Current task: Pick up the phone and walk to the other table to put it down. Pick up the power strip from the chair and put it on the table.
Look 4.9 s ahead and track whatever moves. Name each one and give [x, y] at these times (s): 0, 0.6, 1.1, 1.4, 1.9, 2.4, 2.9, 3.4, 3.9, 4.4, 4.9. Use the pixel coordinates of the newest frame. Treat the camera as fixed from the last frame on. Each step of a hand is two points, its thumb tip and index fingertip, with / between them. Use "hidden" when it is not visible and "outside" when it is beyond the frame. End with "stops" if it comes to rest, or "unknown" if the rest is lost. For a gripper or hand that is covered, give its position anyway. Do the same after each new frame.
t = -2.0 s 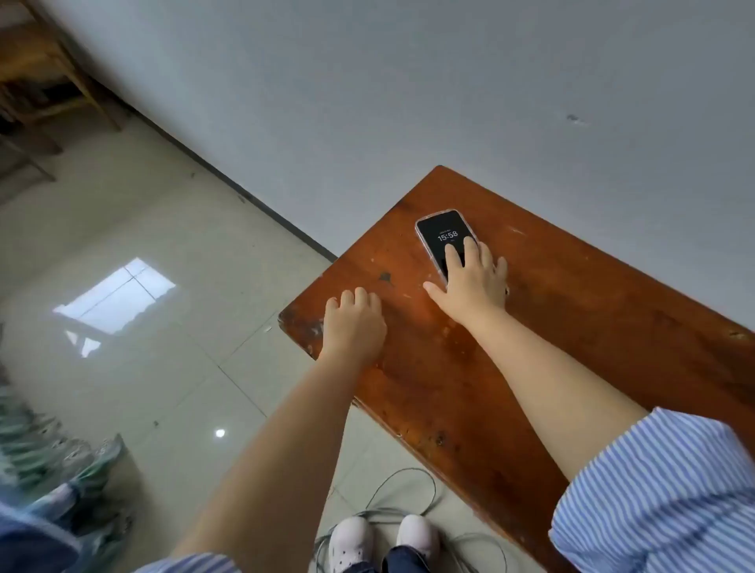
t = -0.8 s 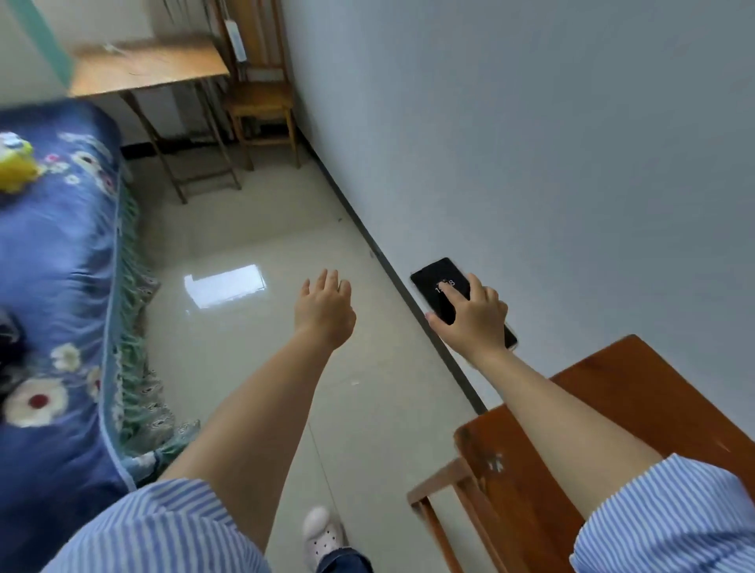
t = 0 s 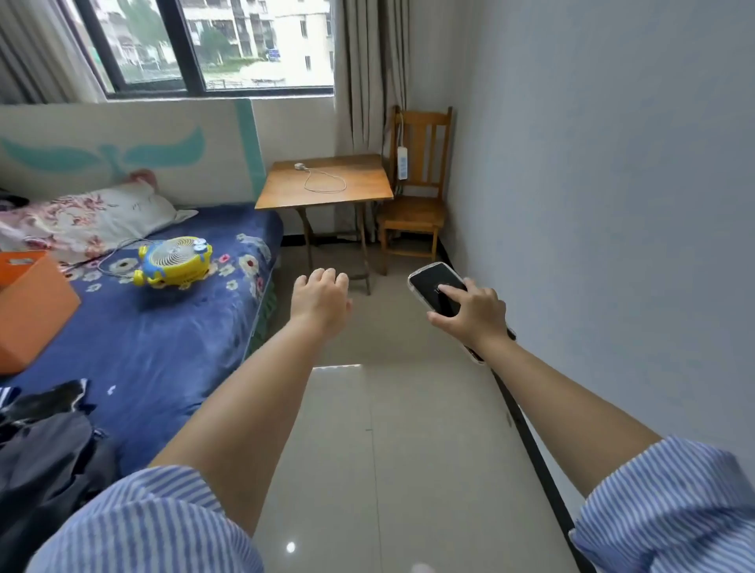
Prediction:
black smartphone in clear case: [455, 307] [374, 179] [355, 149] [337, 145] [305, 169] [286, 191] stops
left hand: [344, 297]/[338, 282] [304, 172]/[297, 169] [308, 152]/[303, 151] [295, 151]/[291, 152] [269, 176]/[266, 179] [274, 202]/[265, 200] [273, 195]/[264, 191] [321, 149]/[319, 145] [381, 130]/[379, 125] [400, 129]/[397, 127] [402, 118]/[399, 123]
right hand: [428, 311]/[439, 285] [357, 177]/[364, 166] [342, 149]/[347, 141] [326, 144]/[329, 138] [296, 171]/[296, 167] [279, 192]/[278, 188] [283, 184]/[283, 183] [341, 143]/[342, 143] [404, 122]/[405, 123] [426, 119]/[427, 120] [418, 112]/[418, 110]

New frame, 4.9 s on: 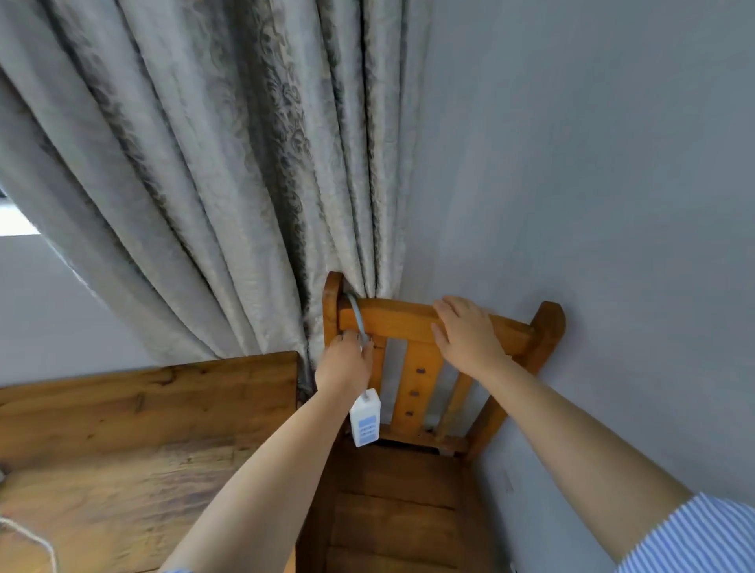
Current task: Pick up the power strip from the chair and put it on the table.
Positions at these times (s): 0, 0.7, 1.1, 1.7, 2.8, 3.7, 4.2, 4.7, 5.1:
white power strip: [366, 417] [330, 410] [288, 422] outside outside [118, 462] [144, 447] [138, 441] [138, 441]
left hand: [366, 336]/[355, 339] [326, 267]/[321, 285] [265, 304]/[262, 326] outside outside [150, 447]/[173, 433] [196, 435]/[205, 426] [108, 493]/[111, 481] outside
right hand: [432, 322]/[431, 299] [409, 320]/[416, 308] [419, 320]/[419, 301] [181, 545]/[157, 510] outside [236, 459]/[243, 453] [267, 435]/[276, 425] [217, 454]/[217, 437] [83, 540]/[81, 526]

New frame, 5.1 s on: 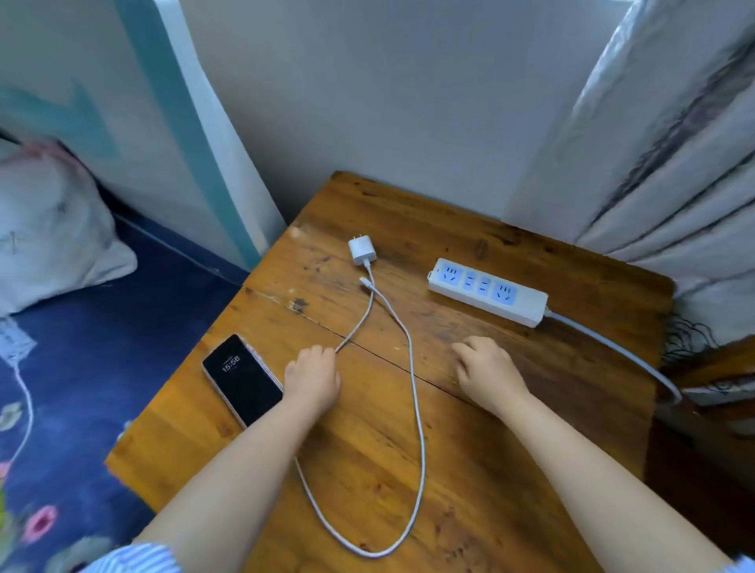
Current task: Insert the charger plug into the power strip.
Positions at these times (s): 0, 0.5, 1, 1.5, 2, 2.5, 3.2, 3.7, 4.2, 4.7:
white charger plug: [362, 249] [362, 249] [385, 382] [396, 386] [511, 316] [493, 286] [485, 279] stops
white charging cable: [372, 425] [380, 446] [398, 511] [377, 501] [424, 465] [440, 437] [439, 424] [441, 427] [439, 434] [443, 439]
left hand: [334, 366]/[328, 358] [338, 362]/[337, 363] [348, 468]/[358, 468] [337, 390]/[343, 372] [401, 334]/[386, 306] stops
right hand: [456, 360]/[448, 344] [430, 380]/[429, 381] [443, 401]/[453, 413] [382, 405]/[402, 376] [492, 329]/[515, 305] [493, 288]/[489, 272] [474, 283]/[469, 267] [472, 284]/[469, 276] [476, 283]/[471, 273] [535, 310]/[538, 299]

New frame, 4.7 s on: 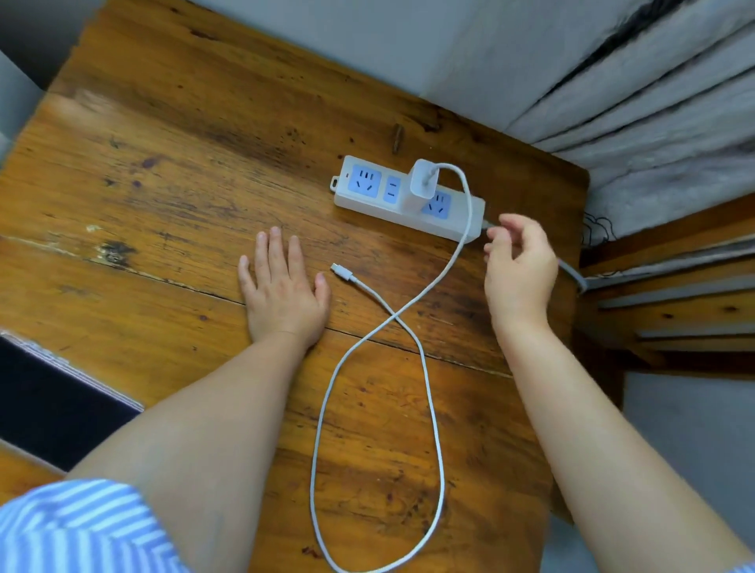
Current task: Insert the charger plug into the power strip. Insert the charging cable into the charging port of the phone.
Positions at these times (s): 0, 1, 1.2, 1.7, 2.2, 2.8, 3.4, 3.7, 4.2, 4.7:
black smartphone in clear case: [53, 404] [53, 404] [53, 404] [41, 412] [45, 423] [61, 431] [74, 429] [74, 429] [77, 430] [76, 401]
white charging cable: [383, 396] [375, 434] [368, 465] [335, 486] [296, 456] [294, 457] [295, 453] [291, 448] [286, 457] [294, 446]
left hand: [314, 271]/[284, 233] [315, 280]/[296, 241] [284, 337]/[291, 295] [39, 465]/[122, 379] [93, 471]/[124, 358] [109, 478]/[131, 367] [119, 472]/[139, 362] [101, 489]/[126, 375] [88, 503]/[114, 383] [118, 447]/[146, 348]
right hand: [497, 228]/[496, 212] [438, 359]/[438, 348] [425, 407]/[419, 402] [244, 458]/[246, 430] [166, 456]/[166, 438] [151, 449]/[158, 428] [167, 445]/[169, 430] [169, 454]/[167, 437] [163, 461]/[163, 445] [171, 431]/[177, 416]

